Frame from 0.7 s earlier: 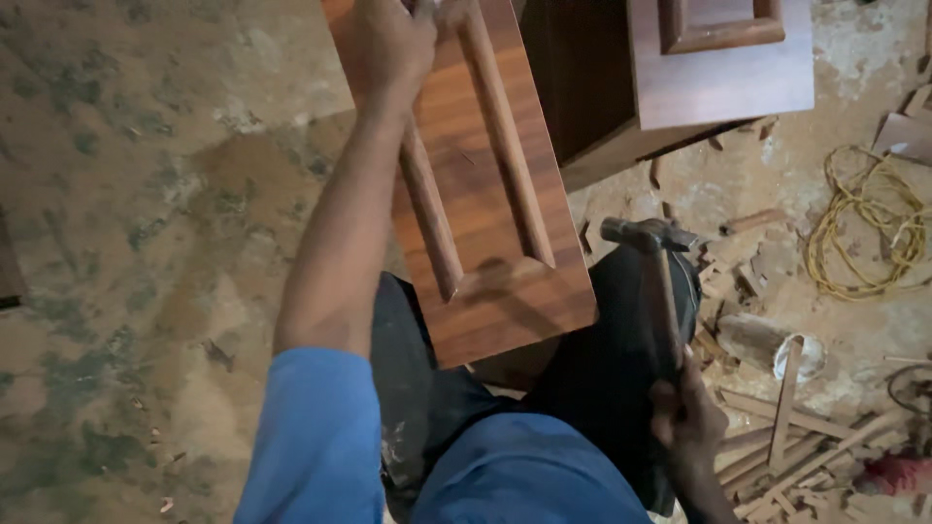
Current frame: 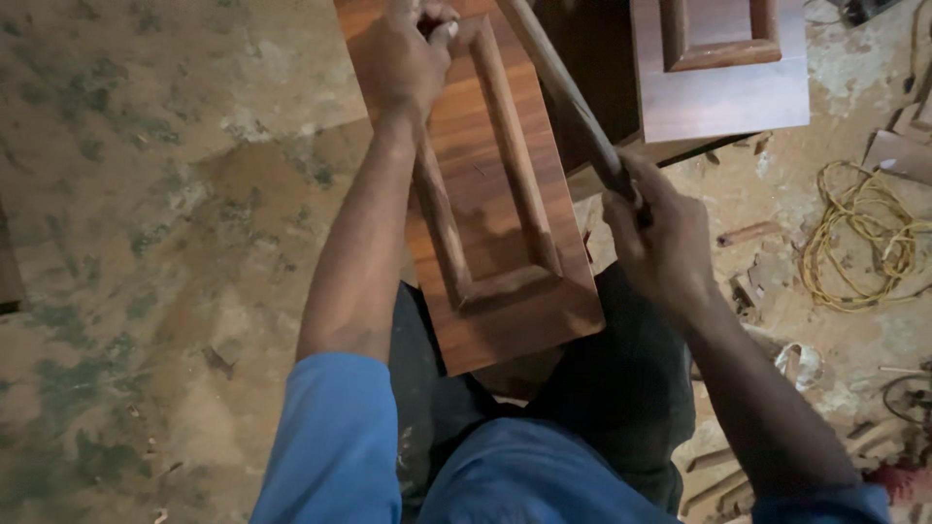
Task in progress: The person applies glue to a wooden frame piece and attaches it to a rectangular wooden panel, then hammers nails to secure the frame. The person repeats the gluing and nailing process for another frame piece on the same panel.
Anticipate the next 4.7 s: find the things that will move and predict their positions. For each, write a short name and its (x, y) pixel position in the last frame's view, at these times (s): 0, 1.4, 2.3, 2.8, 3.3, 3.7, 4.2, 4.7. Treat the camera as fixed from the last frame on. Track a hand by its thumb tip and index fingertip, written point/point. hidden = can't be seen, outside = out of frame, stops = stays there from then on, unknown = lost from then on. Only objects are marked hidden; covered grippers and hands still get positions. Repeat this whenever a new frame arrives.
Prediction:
hammer with wooden handle: (568, 95) (576, 71) (601, 49) (584, 53) (562, 40) (586, 38) (567, 57) (545, 38)
left hand: (451, 16)/(447, 14) (437, 18)/(437, 4) (431, 15)/(436, 9) (437, 20)/(436, 21) (436, 22)/(431, 11) (436, 20)/(427, 24) (443, 20)/(432, 5) (441, 20)/outside
right hand: (611, 194)/(616, 154) (604, 165)/(617, 103) (608, 154)/(625, 90) (615, 156)/(618, 91) (607, 127)/(606, 71) (622, 118)/(622, 71) (614, 149)/(597, 109) (612, 148)/(605, 92)

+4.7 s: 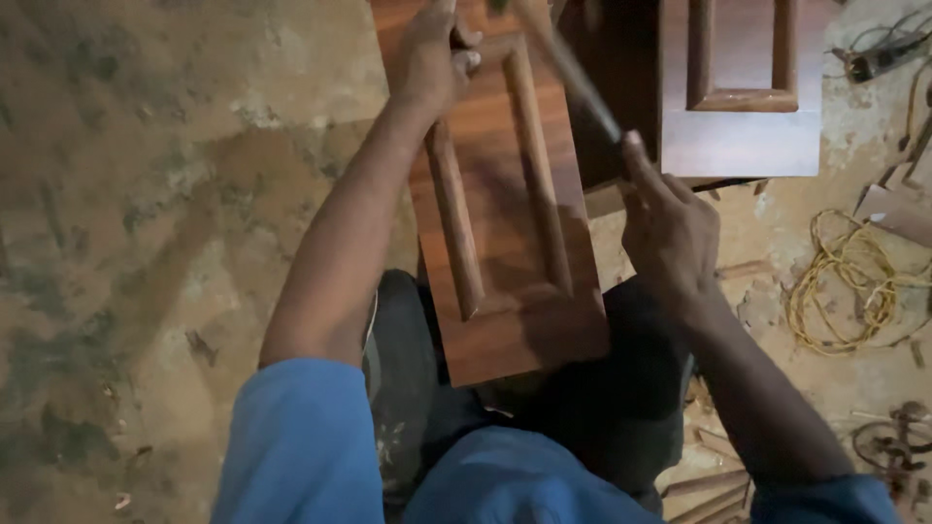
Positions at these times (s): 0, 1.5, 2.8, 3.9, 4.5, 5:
hammer with wooden handle: (574, 79) (647, 152) (527, 108) (535, 70) (603, 94) (537, 78)
left hand: (468, 50)/(463, 22) (462, 68)/(460, 63) (445, 45)/(427, 24) (422, 32)/(420, 2) (428, 36)/(419, 9) (421, 21)/(418, 2)
right hand: (628, 189)/(628, 135) (664, 270)/(686, 222) (598, 215)/(605, 161) (614, 216)/(620, 153) (636, 199)/(643, 130) (607, 205)/(606, 146)

